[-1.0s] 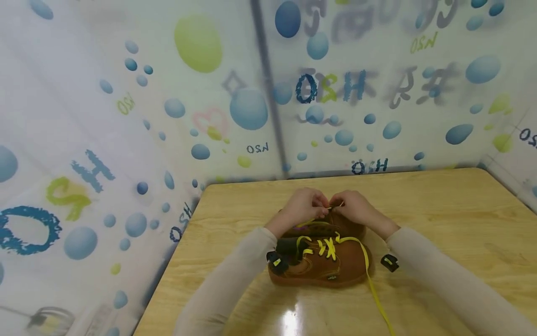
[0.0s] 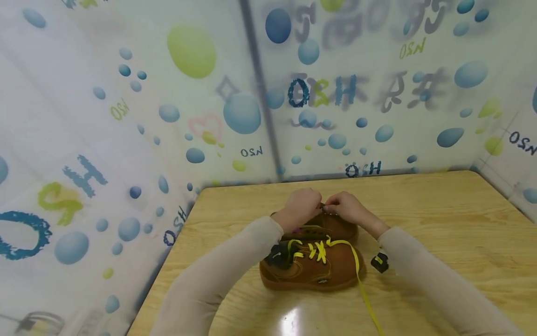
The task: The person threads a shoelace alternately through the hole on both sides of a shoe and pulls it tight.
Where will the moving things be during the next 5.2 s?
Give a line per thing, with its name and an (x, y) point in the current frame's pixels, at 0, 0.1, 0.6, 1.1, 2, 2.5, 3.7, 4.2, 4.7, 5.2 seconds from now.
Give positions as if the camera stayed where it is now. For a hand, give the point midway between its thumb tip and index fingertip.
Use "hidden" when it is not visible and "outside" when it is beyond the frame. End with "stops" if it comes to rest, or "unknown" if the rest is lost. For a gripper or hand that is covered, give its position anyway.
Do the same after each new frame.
yellow shoelace: (357, 261) (357, 262) (356, 260) (356, 258) (336, 241) (327, 238) (330, 245) (334, 246) (347, 261) (344, 257)
left hand: (314, 210) (314, 210) (320, 206) (321, 210) (304, 160) (296, 161) (306, 205) (310, 230) (311, 226) (310, 230)
right hand: (322, 209) (321, 209) (321, 209) (323, 212) (321, 214) (320, 214) (316, 212) (317, 228) (314, 234) (313, 236)

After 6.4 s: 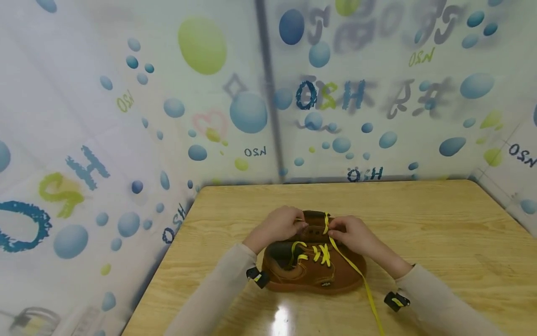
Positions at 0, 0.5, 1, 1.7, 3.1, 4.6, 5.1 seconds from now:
yellow shoelace: (339, 251) (338, 248) (338, 248) (345, 253) (339, 248) (337, 240) (335, 238)
left hand: (301, 227) (303, 212) (305, 212) (304, 212) (307, 222) (313, 220) (318, 210)
right hand: (324, 233) (325, 233) (326, 233) (328, 228) (319, 213) (317, 215) (322, 211)

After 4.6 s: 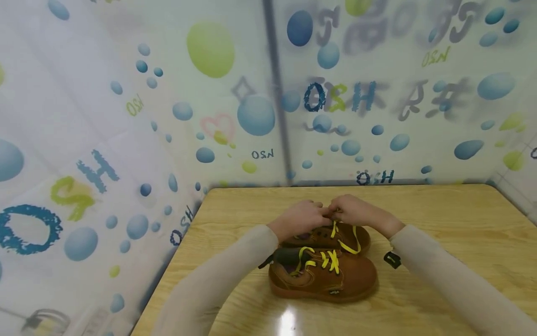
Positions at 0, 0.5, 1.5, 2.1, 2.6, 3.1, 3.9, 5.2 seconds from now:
yellow shoelace: (346, 245) (344, 244) (332, 229) (332, 229) (316, 226) (314, 219) (321, 226) (324, 226)
left hand: (320, 224) (326, 214) (304, 219) (311, 208) (314, 212) (302, 199) (318, 227) (316, 228)
right hand: (325, 219) (330, 215) (332, 223) (332, 225) (324, 230) stops

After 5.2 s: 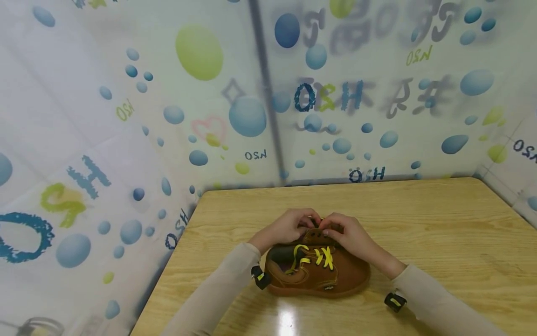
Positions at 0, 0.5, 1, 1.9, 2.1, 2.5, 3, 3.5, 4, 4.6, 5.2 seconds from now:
left hand: (310, 226) (309, 223) (319, 219) (313, 222) (309, 231) (309, 229) (310, 233) (309, 234) (292, 220) (292, 208) (294, 225)

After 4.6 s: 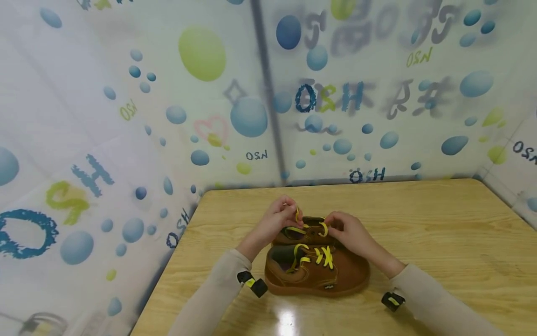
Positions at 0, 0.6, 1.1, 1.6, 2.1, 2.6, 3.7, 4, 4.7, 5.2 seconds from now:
left hand: (293, 208) (294, 224) (300, 219) (295, 229) (288, 217) (309, 199) (308, 219) (311, 215) (314, 210) (314, 221)
right hand: (321, 228) (318, 230) (318, 232) (318, 232) (318, 231) (320, 223) (315, 224) (315, 224) (315, 221) (316, 218)

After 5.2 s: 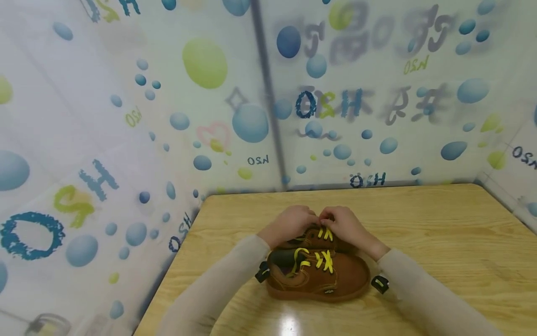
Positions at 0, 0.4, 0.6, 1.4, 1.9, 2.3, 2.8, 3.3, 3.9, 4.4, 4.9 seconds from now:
left hand: (314, 225) (315, 221) (311, 215) (300, 218) (298, 227) (306, 225) (310, 226) (304, 229) (300, 224) (308, 233) (308, 234)
right hand: (316, 222) (316, 222) (315, 223) (315, 225) (315, 225) (315, 225) (316, 225) (315, 225) (315, 226) (316, 225) (312, 233)

